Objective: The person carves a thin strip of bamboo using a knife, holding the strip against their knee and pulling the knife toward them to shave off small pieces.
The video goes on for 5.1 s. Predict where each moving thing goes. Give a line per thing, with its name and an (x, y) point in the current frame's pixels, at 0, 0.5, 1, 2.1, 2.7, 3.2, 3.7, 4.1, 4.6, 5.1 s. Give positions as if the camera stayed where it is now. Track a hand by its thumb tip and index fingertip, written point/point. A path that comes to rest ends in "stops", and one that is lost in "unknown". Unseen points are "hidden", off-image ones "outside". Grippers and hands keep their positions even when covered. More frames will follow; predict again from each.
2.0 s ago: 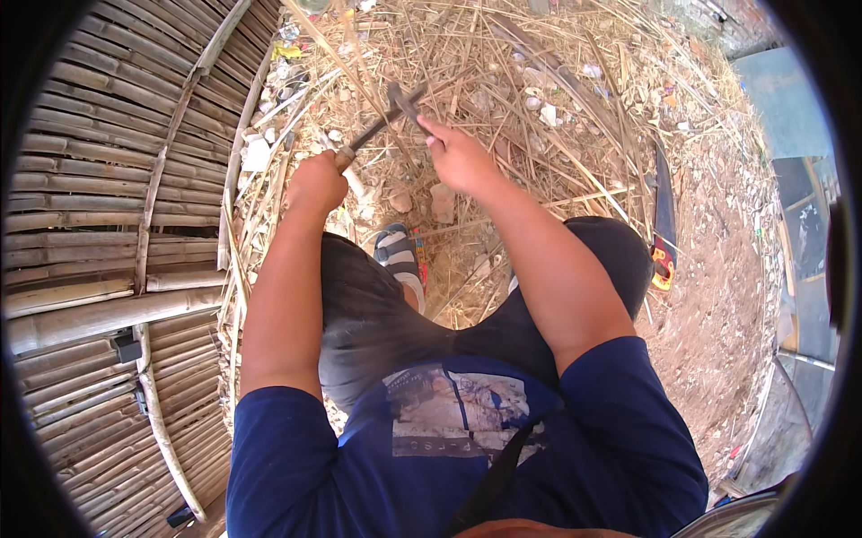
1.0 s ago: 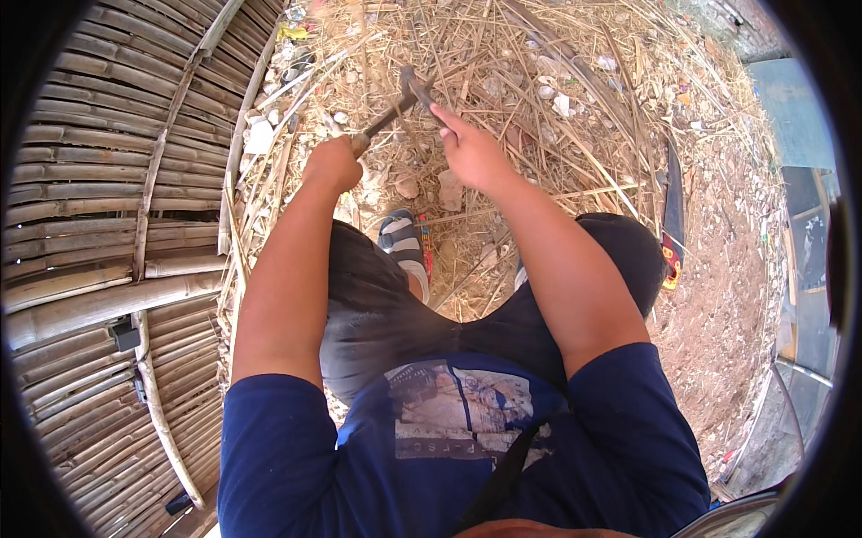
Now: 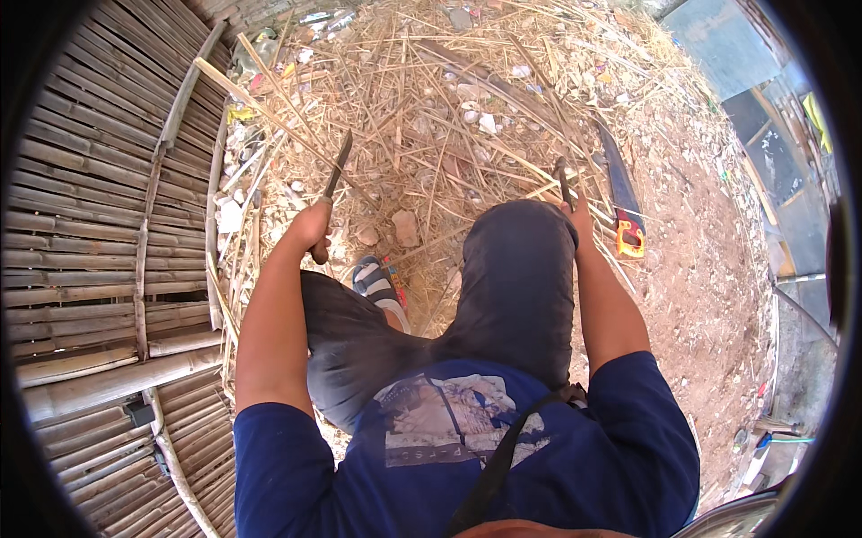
knife with wooden handle: (334, 179) (334, 182) (349, 212) (392, 190) stops
left hand: (327, 200)/(328, 221) (343, 198)/(352, 211) (347, 211)/(337, 219) (364, 387)/(391, 359) (375, 380)/(395, 362) (401, 370)/(419, 355) (403, 373)/(419, 364) (385, 411)/(370, 371) (355, 405)/(338, 380) (361, 391)/(352, 393)
right hand: (563, 203)/(580, 189) (383, 189)/(394, 153) (365, 233)/(372, 212) (395, 209)/(404, 205) (395, 207)/(404, 197) (396, 208)/(407, 206) (394, 208)/(406, 202) (395, 209)/(406, 203) (399, 209)/(410, 198) (390, 203)/(405, 195)

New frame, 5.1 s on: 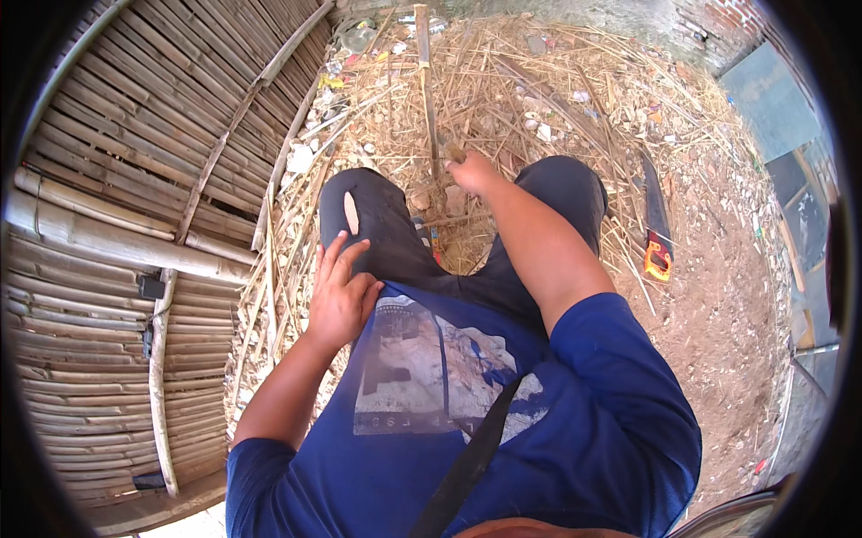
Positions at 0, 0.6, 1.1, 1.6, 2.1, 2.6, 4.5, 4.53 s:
knife with wooden handle: (454, 153) (436, 152) (427, 152) (424, 158) (427, 163) (425, 163) (418, 161) (417, 160)
long bamboo strip: (428, 91) (428, 91) (371, 101) (364, 107) (362, 109) (362, 111) (349, 112) (350, 113)
left hand: (379, 289)/(370, 288) (332, 26)/(341, 29) (292, 42)/(349, 36) (292, 49)/(328, 59) (281, 46)/(320, 51) (286, 46)/(319, 56) (271, 62)/(309, 68) (272, 61)/(310, 67)
right hand: (447, 162)/(461, 164) (444, 169)/(458, 158) (438, 165)/(451, 156) (430, 168)/(441, 160) (432, 169)/(443, 166) (430, 175)/(439, 163) (435, 176)/(445, 180) (434, 175)/(444, 178)

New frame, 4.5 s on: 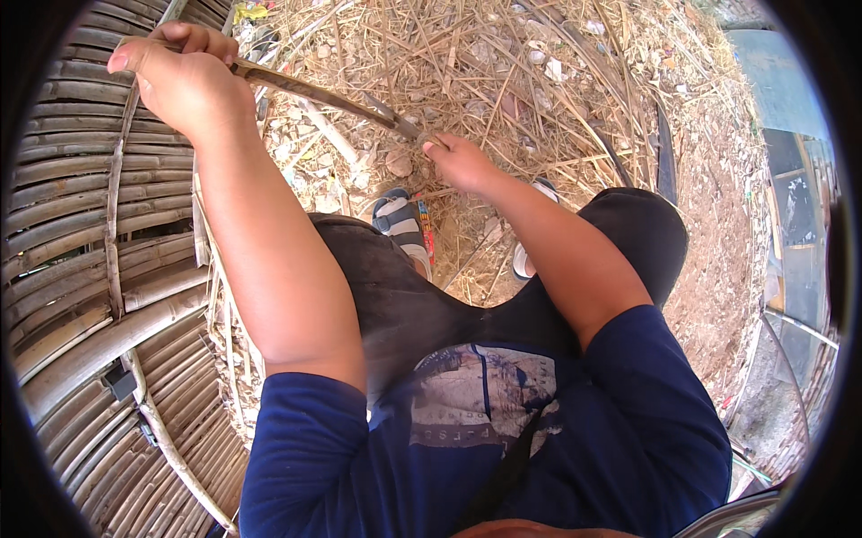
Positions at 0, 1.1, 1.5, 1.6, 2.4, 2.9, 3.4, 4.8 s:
knife with wooden handle: (397, 121) (410, 98) (429, 116) (432, 120) (439, 140) (440, 151) (436, 103) (437, 157)
long bamboo strip: (290, 85) (278, 91) (287, 92) (291, 93) (313, 97) (303, 98) (309, 99) (295, 108)
left hand: (99, 71)/(192, 31) (95, 67)/(120, 59) unknown
right hand: (428, 147)/(437, 143) (441, 116)/(447, 115) (471, 136)/(475, 127) (474, 142)/(478, 130) (475, 172)/(475, 165) (467, 191)/(478, 171) (470, 169)/(473, 159) (464, 195)/(482, 199)

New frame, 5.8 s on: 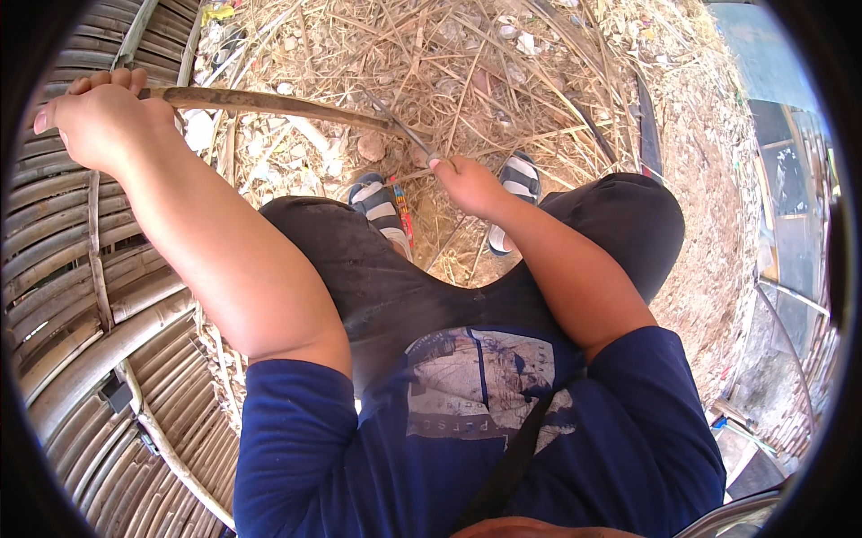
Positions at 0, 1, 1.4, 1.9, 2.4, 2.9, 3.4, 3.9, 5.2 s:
knife with wooden handle: (409, 136) (395, 102) (422, 132) (430, 146) (391, 128) (377, 122) (428, 148) (431, 133) (431, 149)
left hand: (43, 136)/(94, 88) (64, 101)/(93, 73) unknown
right hand: (432, 163)/(448, 175) (428, 156)/(442, 164) (440, 157)/(450, 182) (439, 165)/(454, 171) (421, 168)/(433, 170) (415, 162)/(425, 168) (443, 165)/(453, 186) (440, 147)/(453, 166) (445, 166)/(466, 173)

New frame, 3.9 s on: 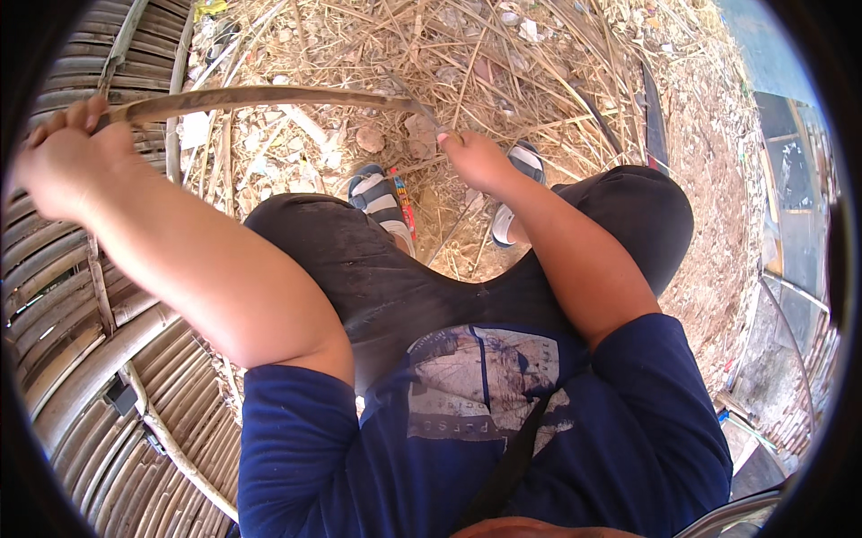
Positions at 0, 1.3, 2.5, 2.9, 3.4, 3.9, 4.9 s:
knife with wooden handle: (431, 122) (431, 138) (395, 121) (437, 132) (356, 117) (343, 110) (380, 109)
right hand: (441, 138)/(454, 156) (446, 156)/(468, 163) (431, 149)/(449, 155) (456, 148)/(459, 166) (397, 155)/(415, 161) (389, 153)/(403, 161) (404, 145)/(419, 155)

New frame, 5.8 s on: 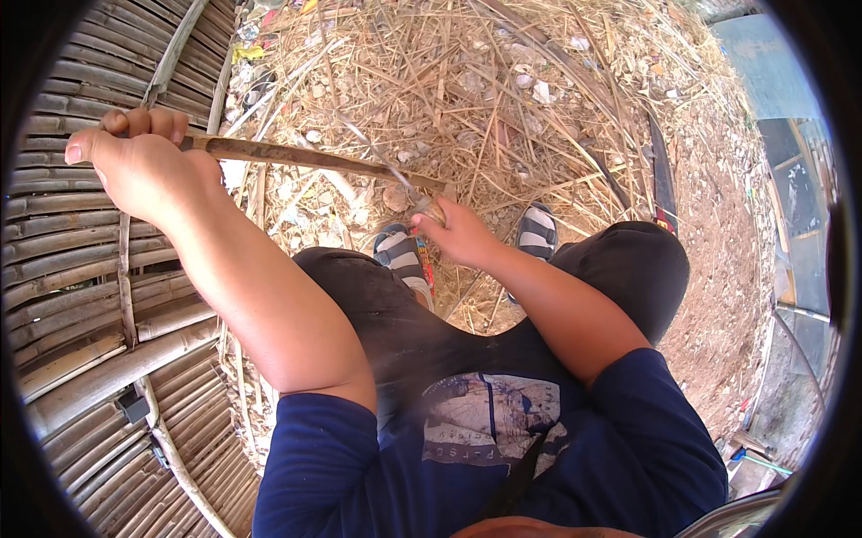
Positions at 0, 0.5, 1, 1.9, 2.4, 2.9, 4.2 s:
knife with wooden handle: (397, 174) (375, 173) (364, 160) (353, 157) (386, 154) (344, 169) (419, 186)
long bamboo strip: (275, 153) (280, 152) (278, 144) (275, 140) (257, 133) (253, 156) (267, 170)
left hand: (72, 156)/(128, 122) (70, 162)/(127, 121) (61, 134)/(127, 120) (59, 135)/(129, 119) (44, 157)/(133, 93) (35, 176)/(84, 146) (55, 158)/(85, 158)
right hand: (415, 218)/(430, 215) (404, 238)/(418, 221) (408, 236)/(409, 211) (403, 238)/(409, 215) (420, 225)/(426, 205) (402, 247)/(406, 210) (437, 238)/(440, 222)

